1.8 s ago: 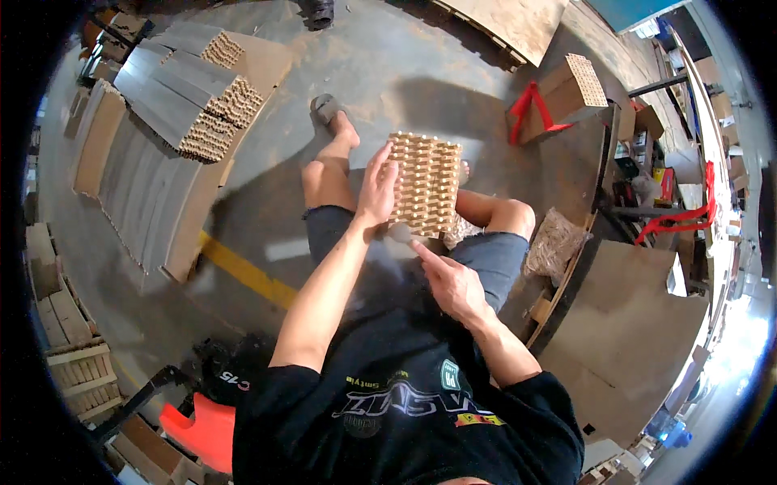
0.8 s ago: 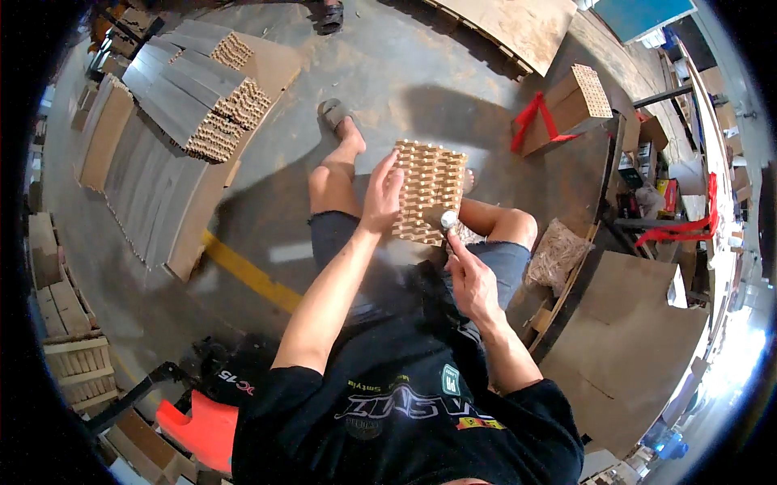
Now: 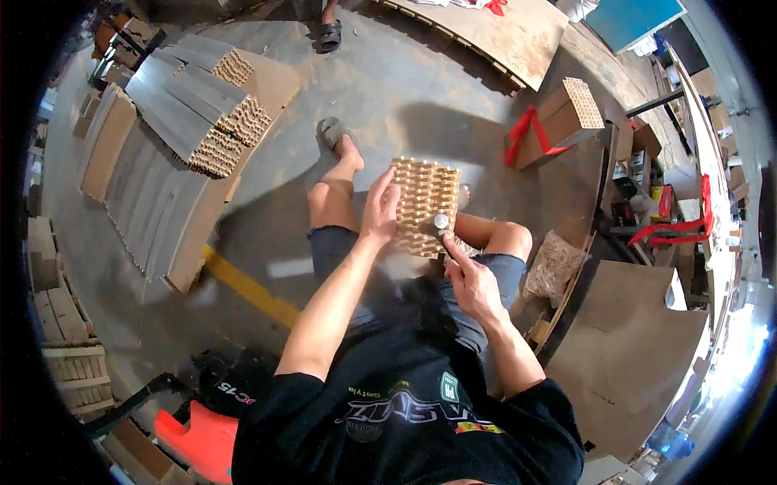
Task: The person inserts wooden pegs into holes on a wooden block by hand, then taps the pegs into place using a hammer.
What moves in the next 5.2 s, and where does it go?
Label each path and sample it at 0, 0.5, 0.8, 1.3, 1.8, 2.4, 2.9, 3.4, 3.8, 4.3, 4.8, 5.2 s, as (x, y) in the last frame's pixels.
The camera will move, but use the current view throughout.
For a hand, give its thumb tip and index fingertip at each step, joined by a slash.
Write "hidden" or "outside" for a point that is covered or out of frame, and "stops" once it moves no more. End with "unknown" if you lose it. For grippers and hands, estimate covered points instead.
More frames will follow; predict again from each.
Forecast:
small metal hammer: (443, 230) (437, 216) (446, 213) (444, 194) (433, 193) (438, 197) (455, 172) (433, 172) (441, 160) (445, 166) (444, 154) (423, 149)
right hand: (453, 267)/(446, 238) (450, 249)/(446, 220) (456, 247)/(453, 219) (451, 232)/(446, 203) (450, 230)/(443, 200) (457, 228)/(453, 199) (455, 210)/(456, 180) (453, 205)/(448, 178) (453, 200)/(447, 170) (456, 198)/(454, 171) (453, 195)/(450, 167) (439, 185)/(433, 155)

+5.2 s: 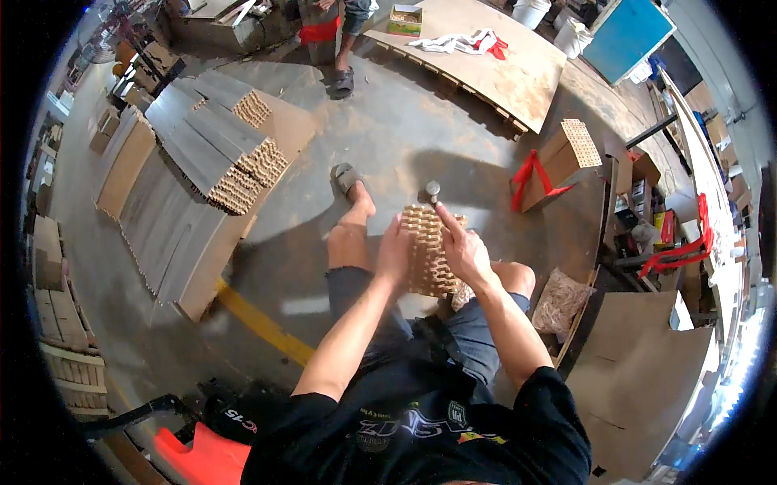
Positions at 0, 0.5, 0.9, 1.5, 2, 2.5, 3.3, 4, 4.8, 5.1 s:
small metal hammer: (435, 198) (426, 202) (431, 212) (432, 224) (422, 225) (428, 229) (431, 243) (428, 250) stops
left hand: (405, 224)/(413, 218) (405, 229)/(409, 219) (404, 228)/(410, 214) (407, 228)/(410, 217) (404, 231)/(410, 218) (398, 226)/(408, 214) (401, 225)/(412, 212) (397, 235)/(401, 228) (395, 245)/(406, 240) (395, 255)/(402, 238)
right hand: (450, 230)/(444, 203) (440, 238)/(431, 213) (446, 241)/(442, 218) (449, 257)/(442, 233) (439, 254)/(432, 230) (440, 262)/(433, 237) (441, 274)/(434, 249) (443, 286)/(437, 259) stops

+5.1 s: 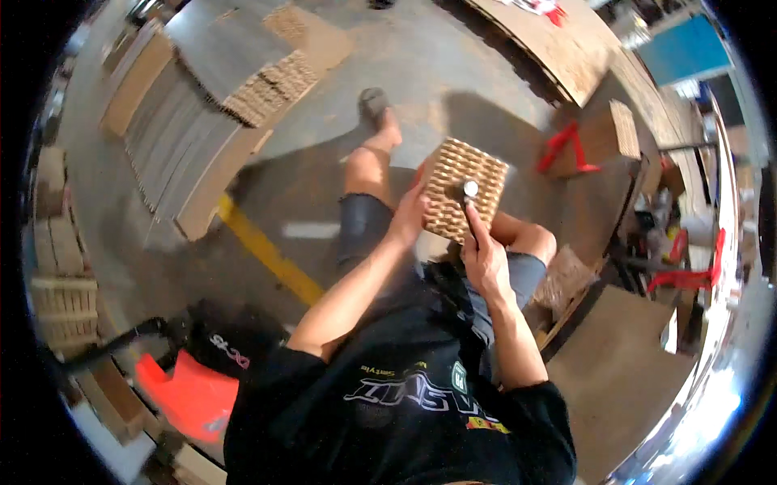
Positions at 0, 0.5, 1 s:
small metal hammer: (469, 199) (495, 199) (479, 210)
bundle of wooden slats with pegs: (463, 190) (483, 193) (471, 194)
left hand: (433, 189)/(442, 174) (457, 194)/(460, 181) (435, 234)/(430, 201)
right hand: (475, 238)/(475, 205) (497, 235)/(496, 204) (477, 250)/(479, 218)

